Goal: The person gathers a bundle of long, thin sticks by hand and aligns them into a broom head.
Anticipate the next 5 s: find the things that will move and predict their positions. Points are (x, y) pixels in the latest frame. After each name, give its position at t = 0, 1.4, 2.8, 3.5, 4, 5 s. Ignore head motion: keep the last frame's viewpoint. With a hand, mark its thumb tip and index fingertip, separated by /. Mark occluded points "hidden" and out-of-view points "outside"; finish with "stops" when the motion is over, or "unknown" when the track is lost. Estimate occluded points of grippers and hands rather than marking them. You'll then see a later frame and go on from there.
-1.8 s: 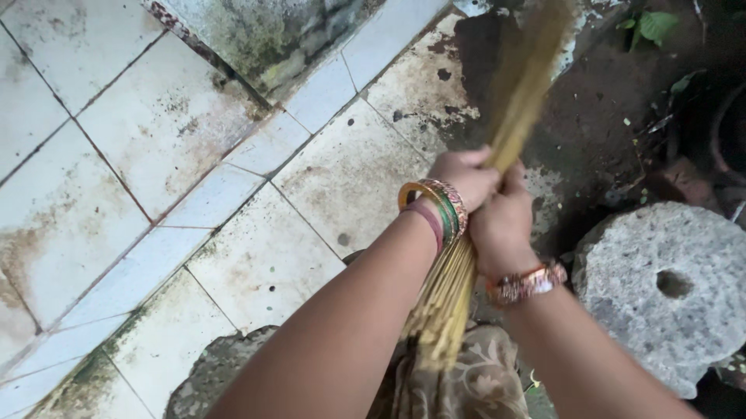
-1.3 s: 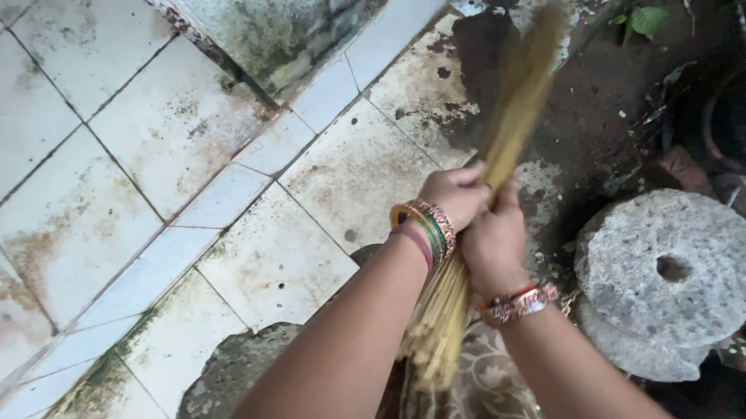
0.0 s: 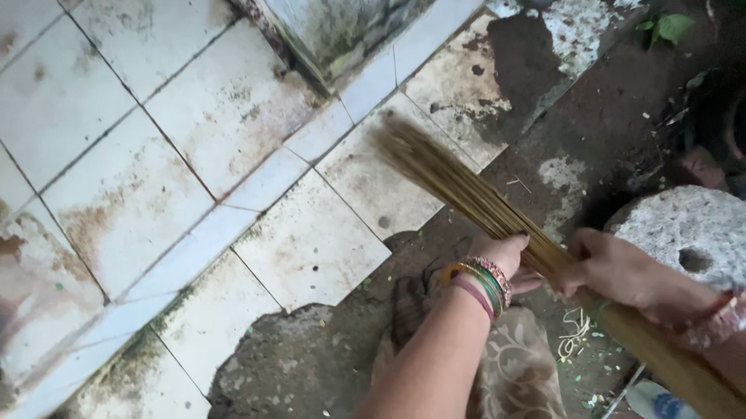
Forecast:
yellow stick broom bundle: (545, 255) (585, 275) (591, 250) (571, 245) (544, 226) (488, 178)
left hand: (527, 236)/(524, 237) (557, 248)/(532, 247) (568, 227)/(552, 225) (551, 223)/(543, 222) (560, 232)/(538, 227) (497, 193)/(485, 184)
right hand: (556, 290)/(562, 268) (582, 287)/(589, 280) (574, 266)/(596, 264) (552, 259)/(576, 256) (539, 247)/(536, 240) (475, 206)/(477, 192)

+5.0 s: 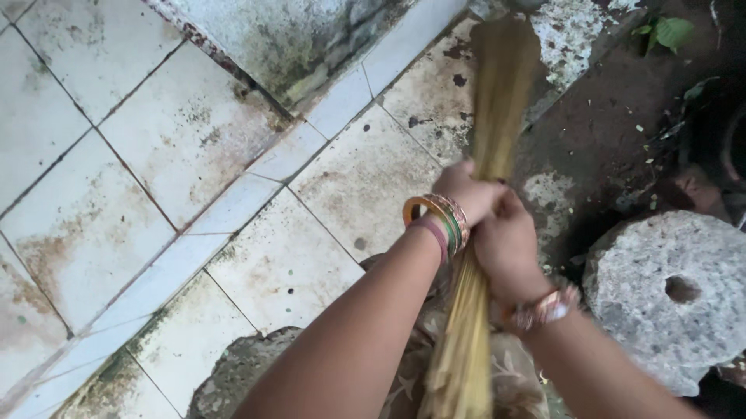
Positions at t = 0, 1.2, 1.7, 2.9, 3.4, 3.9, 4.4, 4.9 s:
yellow stick broom bundle: (491, 175) (493, 175) (553, 194) (696, 213) (616, 169) (574, 134) (548, 121) (573, 101)
left hand: (501, 191)/(487, 181) (499, 185)/(491, 176) (557, 204)/(539, 176) (696, 196)/(623, 161) (616, 187)/(595, 179) (585, 142)/(570, 138) (555, 120)/(552, 117) (570, 98)/(573, 88)
right hand: (477, 205)/(478, 190) (479, 199)/(482, 189) (528, 206)/(532, 199) (709, 232)/(696, 196) (627, 186)/(618, 176) (576, 151)/(579, 138) (558, 130)/(570, 113) (574, 106)/(583, 93)

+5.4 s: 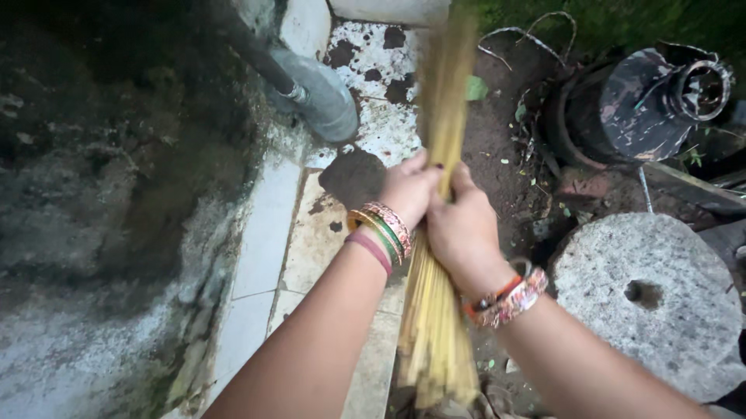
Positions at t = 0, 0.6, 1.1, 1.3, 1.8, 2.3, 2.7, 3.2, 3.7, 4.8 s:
yellow stick broom bundle: (442, 177) (434, 190) (442, 159) (411, 177) (428, 176) (442, 198) (455, 206) (532, 225) (617, 241) (505, 163)
left hand: (437, 165)/(438, 150) (425, 182)/(416, 164) (438, 153)/(431, 141) (409, 171)/(411, 162) (419, 170)/(419, 164) (442, 198)/(440, 192) (458, 209)/(454, 211) (552, 231)/(509, 218) (629, 252)/(571, 211) (498, 181)/(491, 156)
right hand: (434, 190)/(456, 167) (423, 194)/(434, 176) (441, 158)/(444, 161) (409, 183)/(428, 161) (419, 188)/(431, 182) (442, 212)/(452, 198) (455, 222)/(476, 202) (530, 258)/(529, 237) (616, 272)/(641, 232) (489, 172)/(509, 149)

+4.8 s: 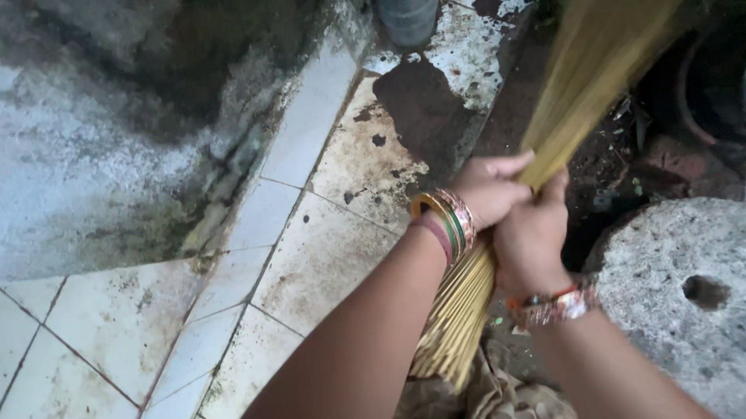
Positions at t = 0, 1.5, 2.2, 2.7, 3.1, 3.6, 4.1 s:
yellow stick broom bundle: (539, 172) (612, 263) (568, 282) (519, 311) (488, 329) (439, 344) (415, 353)
left hand: (524, 191)/(526, 155) (610, 282)/(588, 233) (569, 296)/(540, 253) (523, 332)/(507, 289) (486, 344)/(483, 310) (431, 364)/(431, 328) (409, 374)/(412, 344)
right hand: (515, 183)/(549, 158) (598, 291)/(598, 261) (557, 312)/(549, 294) (505, 344)/(515, 316) (469, 355)/(490, 334) (412, 371)/(446, 355) (384, 380)/(412, 358)

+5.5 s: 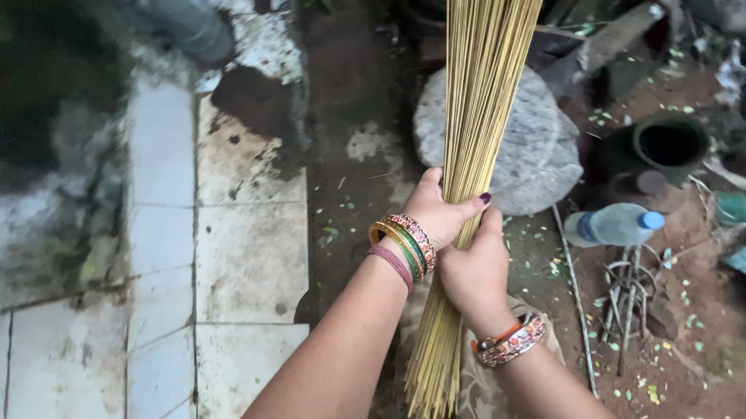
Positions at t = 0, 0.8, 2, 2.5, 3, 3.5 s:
yellow stick broom bundle: (469, 180) (713, 225) (675, 307) (730, 290) (712, 272) (712, 272)
left hand: (485, 199)/(463, 179) outside (691, 362)/(700, 327) outside (632, 211)/(640, 165) (473, 181)/(439, 134)
right hand: (440, 235)/(471, 215) (745, 265)/outside (701, 375)/outside outside (666, 245)/(734, 215) (546, 178)/(566, 155)

